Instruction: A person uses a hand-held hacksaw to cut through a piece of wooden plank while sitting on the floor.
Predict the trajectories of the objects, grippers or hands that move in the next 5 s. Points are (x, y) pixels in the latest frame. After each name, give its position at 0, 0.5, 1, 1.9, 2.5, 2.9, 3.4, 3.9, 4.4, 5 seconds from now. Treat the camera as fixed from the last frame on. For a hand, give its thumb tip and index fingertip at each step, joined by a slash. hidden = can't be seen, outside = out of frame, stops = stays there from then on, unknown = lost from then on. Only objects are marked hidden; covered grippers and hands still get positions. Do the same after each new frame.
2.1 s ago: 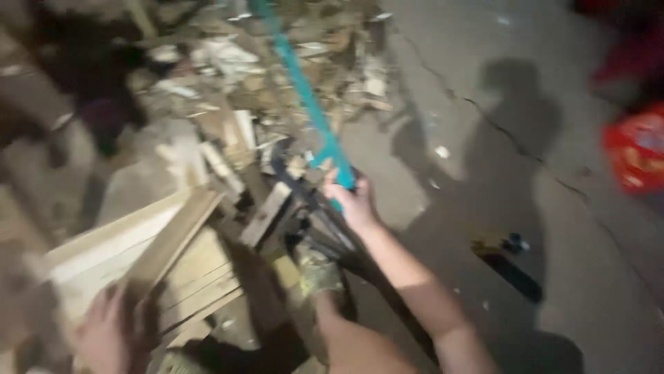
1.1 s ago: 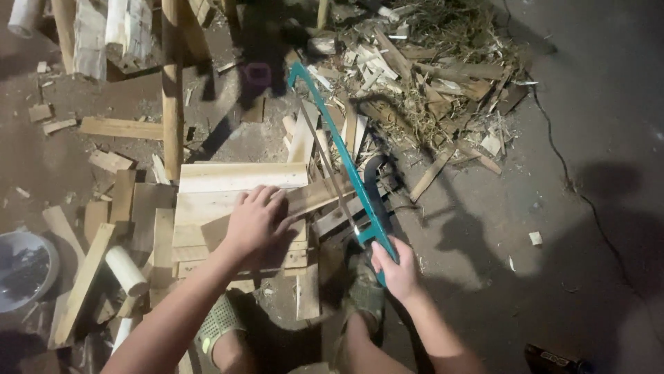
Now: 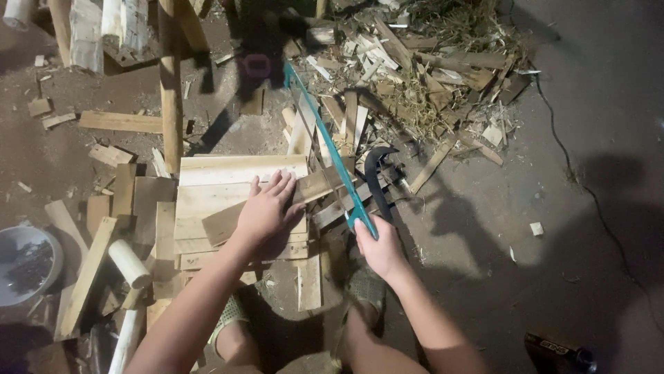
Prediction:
teal hacksaw: (332, 156) (328, 160) (323, 155) (328, 156) (328, 158) (343, 180) (334, 173) (356, 195) (337, 171) (355, 191)
right hand: (357, 223)/(357, 239) (359, 225)/(363, 243) (354, 219)/(357, 235) (360, 222)/(360, 238) (360, 227)/(364, 249) (383, 254)/(380, 262) (369, 214)/(371, 228) (399, 273)/(398, 285) (381, 222)/(395, 249) (381, 251)/(385, 279)

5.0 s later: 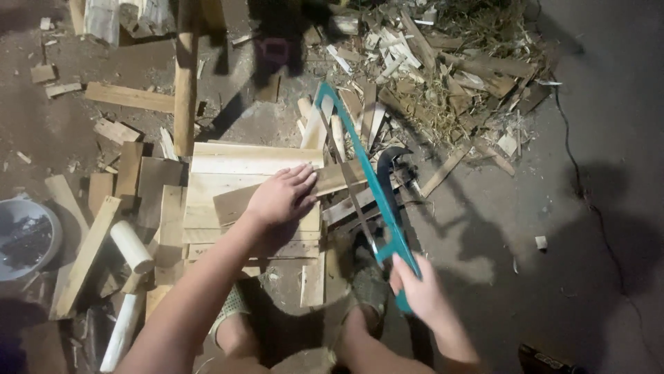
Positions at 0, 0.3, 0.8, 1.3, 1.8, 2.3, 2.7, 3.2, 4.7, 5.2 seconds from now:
teal hacksaw: (371, 190) (350, 152) (380, 212) (348, 149) (380, 202) (395, 179) (394, 165) (345, 147) (392, 152) (345, 142)
right hand: (392, 254)/(395, 283) (368, 207)/(370, 232) (415, 292)/(413, 308) (375, 209)/(375, 222) (424, 266)/(421, 281) (429, 197)/(431, 229) (422, 169)/(426, 206) (372, 173)/(376, 200) (416, 147)/(431, 179) (364, 166)/(371, 202)

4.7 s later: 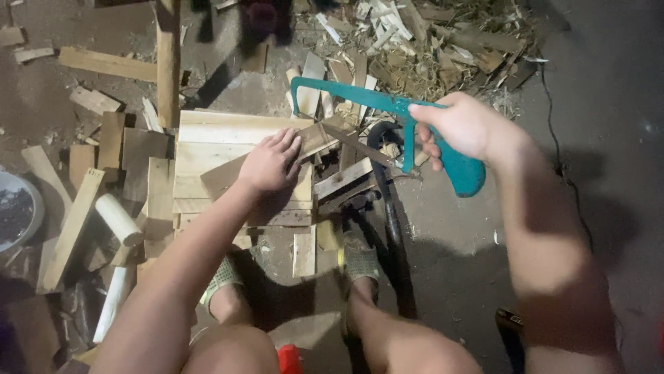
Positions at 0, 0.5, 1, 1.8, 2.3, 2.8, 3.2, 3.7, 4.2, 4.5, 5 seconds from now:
teal hacksaw: (387, 116) (337, 109) (342, 119) (365, 171) (384, 200) (406, 176) (408, 155) (410, 152) (375, 186) (371, 180) (333, 107)
right hand: (411, 110)/(427, 142) (357, 133)/(365, 170) (373, 177)/(374, 207) (405, 248)/(398, 263) (431, 280)/(426, 306) (453, 204)/(455, 241) (450, 169)/(465, 204) (451, 165)/(462, 196) (419, 259)/(419, 288) (416, 247)/(417, 281) (356, 141)/(364, 180)

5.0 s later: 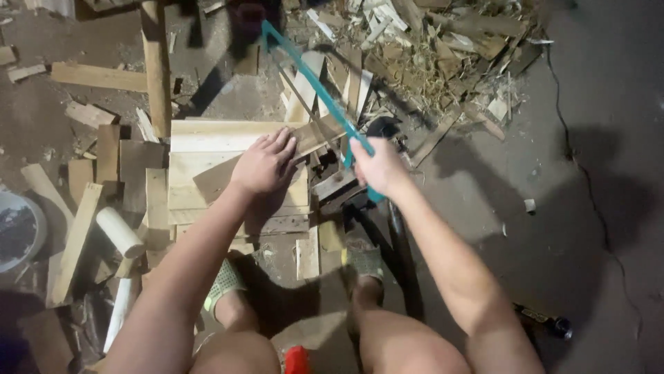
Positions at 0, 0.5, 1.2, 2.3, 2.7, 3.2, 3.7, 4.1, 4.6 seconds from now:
teal hacksaw: (324, 104) (345, 127) (383, 163) (338, 113) (336, 115) (345, 127) (362, 174) (356, 145) (360, 143)
right hand: (349, 137)/(360, 176) (382, 196)/(381, 228) (437, 199)/(436, 230) (362, 133)/(370, 167) (364, 153)/(365, 189) (380, 196)/(377, 223) (406, 262)/(401, 266) (400, 199)/(402, 233) (400, 201)/(403, 238)

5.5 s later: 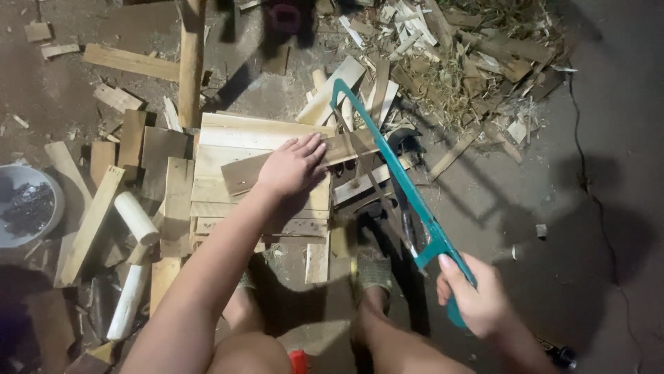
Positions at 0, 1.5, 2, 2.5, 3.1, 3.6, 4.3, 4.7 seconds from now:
teal hacksaw: (402, 192) (370, 137) (379, 140) (375, 135) (372, 132) (390, 142) (380, 137) (377, 153)
left hand: (324, 170)/(324, 143) (320, 177)/(327, 151) (322, 172)/(327, 148) (323, 168)/(325, 144) (316, 163)/(298, 132) (305, 150)/(306, 147) (320, 173)/(307, 147) (329, 174)/(325, 144)
right hand: (446, 261)/(440, 281) (400, 169)/(404, 199) (394, 159)/(399, 192) (398, 154)/(402, 185) (402, 185)/(401, 214) (423, 199)/(420, 232) (405, 181)/(408, 217) (402, 202)/(401, 233)

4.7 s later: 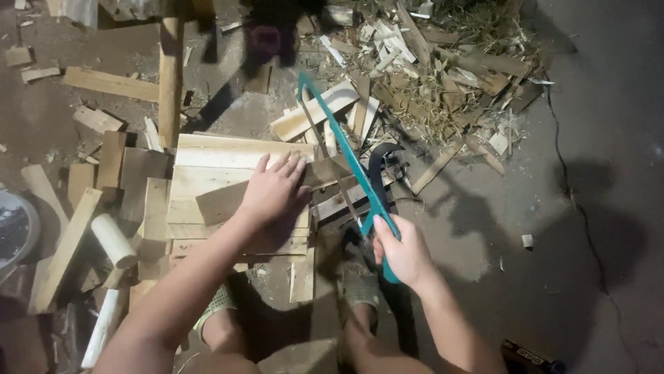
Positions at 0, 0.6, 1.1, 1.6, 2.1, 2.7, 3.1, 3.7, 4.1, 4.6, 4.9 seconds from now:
teal hacksaw: (351, 168) (346, 164) (367, 202) (377, 219) (382, 222) (383, 196) (363, 167) (344, 159) (349, 164) (367, 201) (378, 204)
right hand: (377, 216)/(377, 248) (375, 235)/(374, 264) (406, 280)/(400, 298) (415, 288)/(407, 307) (429, 278)/(423, 311) (417, 204)/(427, 240) (390, 194)/(400, 205) (369, 194)/(368, 225) (376, 219)/(374, 241) (397, 243)/(393, 261) (407, 245)/(404, 269)

